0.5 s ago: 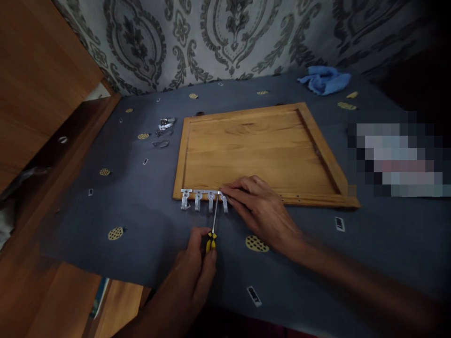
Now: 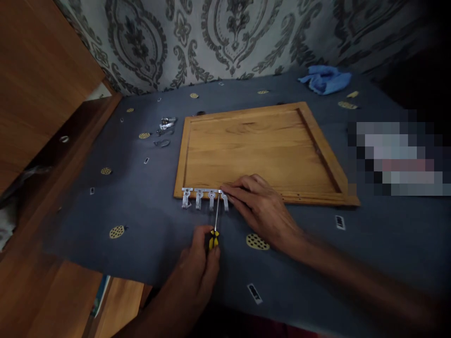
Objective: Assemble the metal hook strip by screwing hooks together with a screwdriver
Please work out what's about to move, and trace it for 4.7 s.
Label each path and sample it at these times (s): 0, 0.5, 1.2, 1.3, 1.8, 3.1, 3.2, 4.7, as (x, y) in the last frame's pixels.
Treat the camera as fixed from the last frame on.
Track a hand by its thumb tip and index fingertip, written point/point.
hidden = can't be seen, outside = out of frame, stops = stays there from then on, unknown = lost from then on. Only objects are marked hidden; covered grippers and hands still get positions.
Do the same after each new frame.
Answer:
yellow and black screwdriver: (214, 238) (218, 238) (216, 236) (214, 239) (216, 248) (273, 176) (272, 172) (238, 167)
left hand: (217, 246)/(214, 235) (219, 245)/(219, 239) (219, 244)/(218, 238) (217, 241)/(217, 235) (220, 257)/(213, 243) (229, 216)/(223, 180) stops
right hand: (228, 195)/(218, 193) (228, 196)/(219, 195) (229, 195)/(219, 196) (228, 195)/(219, 196) (248, 225)/(230, 220) (256, 171)/(252, 170) (254, 168)/(253, 174) (221, 164)/(230, 164)

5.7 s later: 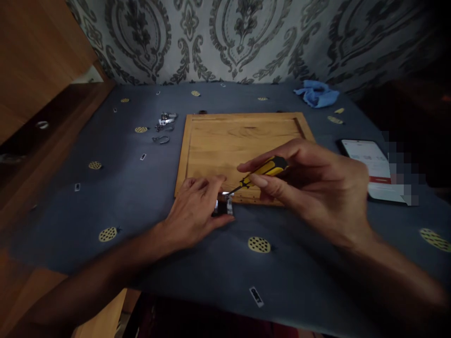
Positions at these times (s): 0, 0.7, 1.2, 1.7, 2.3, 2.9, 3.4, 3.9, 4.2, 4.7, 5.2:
yellow and black screwdriver: (257, 175) (266, 189) (253, 222) (251, 246) (228, 252) (226, 248) (225, 246) (230, 246) (224, 245) (235, 258) (311, 207)
left hand: (231, 216)/(228, 184) (232, 217)/(227, 182) (232, 216)/(227, 178) (226, 216)/(226, 180) (221, 212)/(225, 182) (217, 209)/(224, 182) (215, 208)/(224, 182) (217, 209)/(225, 183) (217, 208)/(224, 182) (224, 216)/(225, 184) (229, 214)/(226, 179)
right hand: (242, 177)/(254, 174) (265, 190)/(265, 177) (259, 237)/(248, 220) (255, 265)/(258, 255) (225, 263)/(221, 295) unknown

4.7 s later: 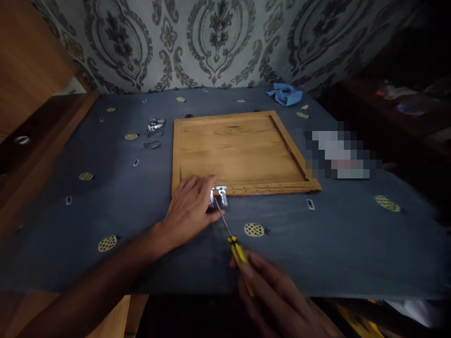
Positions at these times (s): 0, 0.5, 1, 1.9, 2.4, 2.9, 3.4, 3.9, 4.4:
yellow and black screwdriver: (235, 246) (292, 188) (275, 179) (248, 169) (236, 163) (235, 162) (237, 161) (241, 163) (240, 165)
right hand: (243, 266)/(236, 270) (290, 198)/(294, 184) (276, 175)/(274, 175) (243, 173)/(243, 175) (228, 174)/(237, 174) (228, 170)/(227, 172) (223, 166)/(236, 161) (227, 170)/(237, 168) (237, 172)/(232, 160)

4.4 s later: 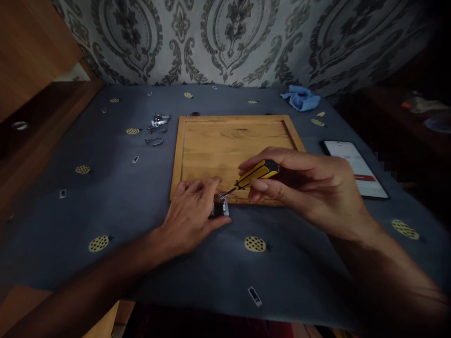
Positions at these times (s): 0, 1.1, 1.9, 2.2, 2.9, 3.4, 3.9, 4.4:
yellow and black screwdriver: (249, 177) (249, 179) (276, 175) (276, 172) (264, 175) (238, 174) (235, 175) (236, 167)
left hand: (227, 217)/(223, 183) (227, 217)/(222, 186) (226, 217)/(222, 187) (225, 220)/(223, 182) (176, 149)/(173, 150) (163, 141)/(159, 145) (120, 123)/(125, 130) (136, 135)/(132, 129)
right hand: (245, 186)/(240, 170) (238, 191)/(246, 176) (270, 176)/(279, 169) (273, 171)/(286, 165) (258, 172)/(268, 168) (243, 159)/(244, 157) (237, 170)/(235, 158) (235, 171)/(233, 161)

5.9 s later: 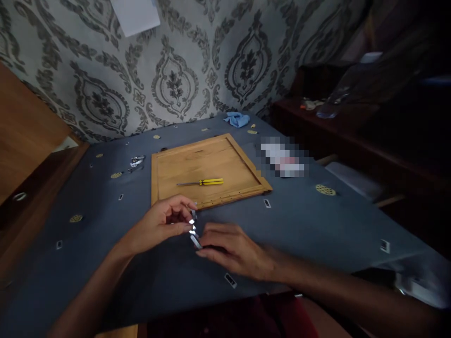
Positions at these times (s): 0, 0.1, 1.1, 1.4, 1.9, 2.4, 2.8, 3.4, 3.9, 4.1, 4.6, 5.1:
metal hook strip: (193, 229) (195, 229) (196, 212) stops
left hand: (193, 228)/(199, 212) (196, 224)/(200, 210) (206, 222)/(205, 198) (206, 220)/(204, 198) (204, 219)/(202, 196) (201, 220)/(198, 186) (202, 219)/(198, 187) (203, 218)/(199, 191) (204, 222)/(198, 191) (205, 220)/(200, 191) stops
right hand: (197, 255)/(195, 255) (198, 249)/(199, 256) (199, 213)/(204, 228) (198, 213)/(205, 227) (205, 212)/(202, 219) (215, 209)/(205, 206) (215, 211)/(206, 211) (215, 213)/(205, 213) (219, 212)/(206, 216) stops

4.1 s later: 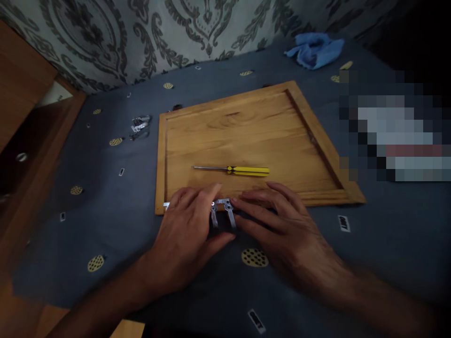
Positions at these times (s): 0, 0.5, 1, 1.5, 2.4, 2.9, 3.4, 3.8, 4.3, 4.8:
metal hook strip: (211, 207) (212, 208) (212, 208) (212, 210) (213, 209) (212, 209) (200, 207) (210, 208) stops
left hand: (227, 228)/(226, 188) (225, 223)/(226, 185) (227, 225)/(225, 186) (224, 222)/(227, 188) (223, 224)/(221, 187) (224, 224)/(224, 187) (206, 217)/(200, 175) (220, 228)/(220, 187) (225, 223)/(226, 188) (224, 223)/(224, 182)

